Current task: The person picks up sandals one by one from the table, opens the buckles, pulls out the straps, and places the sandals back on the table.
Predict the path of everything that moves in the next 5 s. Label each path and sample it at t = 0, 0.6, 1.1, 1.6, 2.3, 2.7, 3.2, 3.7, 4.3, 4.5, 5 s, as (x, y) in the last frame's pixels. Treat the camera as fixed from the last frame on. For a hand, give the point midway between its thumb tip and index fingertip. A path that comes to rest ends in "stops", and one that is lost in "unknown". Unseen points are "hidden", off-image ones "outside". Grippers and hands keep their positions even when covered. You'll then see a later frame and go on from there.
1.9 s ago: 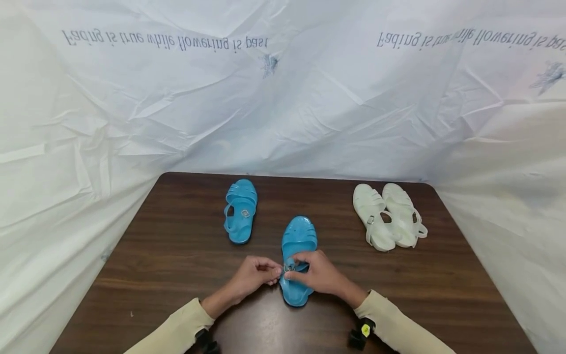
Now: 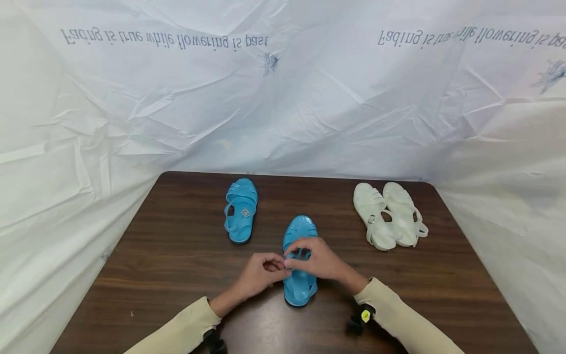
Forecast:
left hand: (291, 272) (294, 274) (288, 261) (291, 267) (304, 270) (300, 269) (293, 269) (293, 269) (288, 269) stops
right hand: (286, 262) (296, 263) (292, 258) (294, 259) (300, 263) (299, 263) (305, 263) (306, 258) (299, 266) (305, 264) (311, 256)

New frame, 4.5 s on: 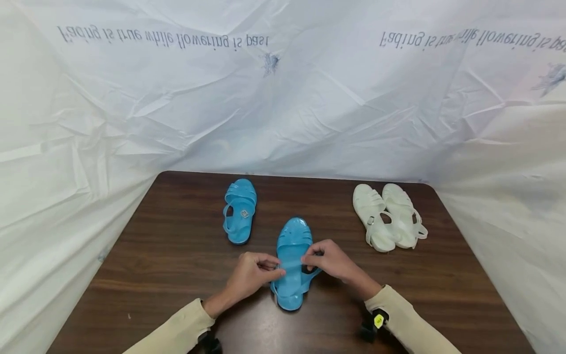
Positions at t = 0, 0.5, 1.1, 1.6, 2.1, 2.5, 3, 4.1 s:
blue jelly sandal: (293, 264) (293, 264) (293, 264) (293, 264) (293, 264) (292, 265) (290, 264) (265, 225)
left hand: (285, 271) (287, 269) (273, 260) (279, 268) (284, 275) (285, 276) (281, 271) (247, 228)
right hand: (304, 266) (310, 258) (276, 260) (297, 254) (307, 277) (305, 279) (305, 276) (278, 234)

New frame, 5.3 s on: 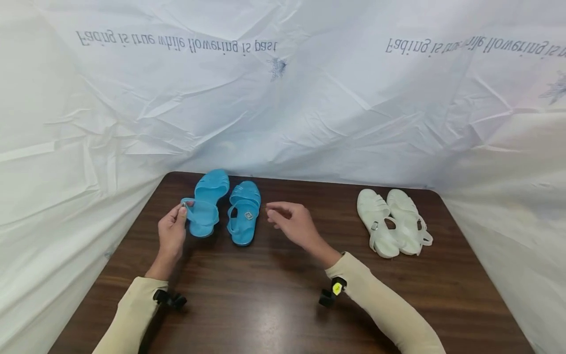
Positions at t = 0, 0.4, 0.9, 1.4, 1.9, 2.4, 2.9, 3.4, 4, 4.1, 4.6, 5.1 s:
blue jelly sandal: (206, 203) (208, 210) (211, 212) stops
left hand: (184, 205) (187, 209) (190, 214) (192, 213) (196, 212) (213, 198) (299, 214) (364, 230) (380, 228) (380, 228) (384, 224) (381, 219)
right hand: (267, 209) (309, 212) (349, 219) (381, 221) (403, 221) (394, 220) (389, 221) (389, 219) (393, 221) (393, 219) (395, 213) (395, 209)

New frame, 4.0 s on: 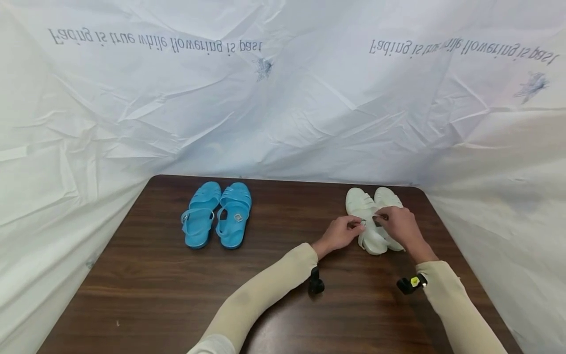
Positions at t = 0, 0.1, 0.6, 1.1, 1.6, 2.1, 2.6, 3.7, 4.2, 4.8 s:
white jelly sandal: (366, 220) (366, 221) (367, 219) (366, 219) (350, 216) (325, 222) (302, 239) (292, 259) stops
left hand: (368, 226) (368, 226) (372, 221) (368, 217) (350, 215) (323, 222) (296, 239) (285, 265) (280, 271) (276, 277)
right hand: (380, 218) (380, 217) (382, 211) (382, 207) (364, 203) (337, 211) (311, 232) (299, 258) (297, 257) (278, 269)

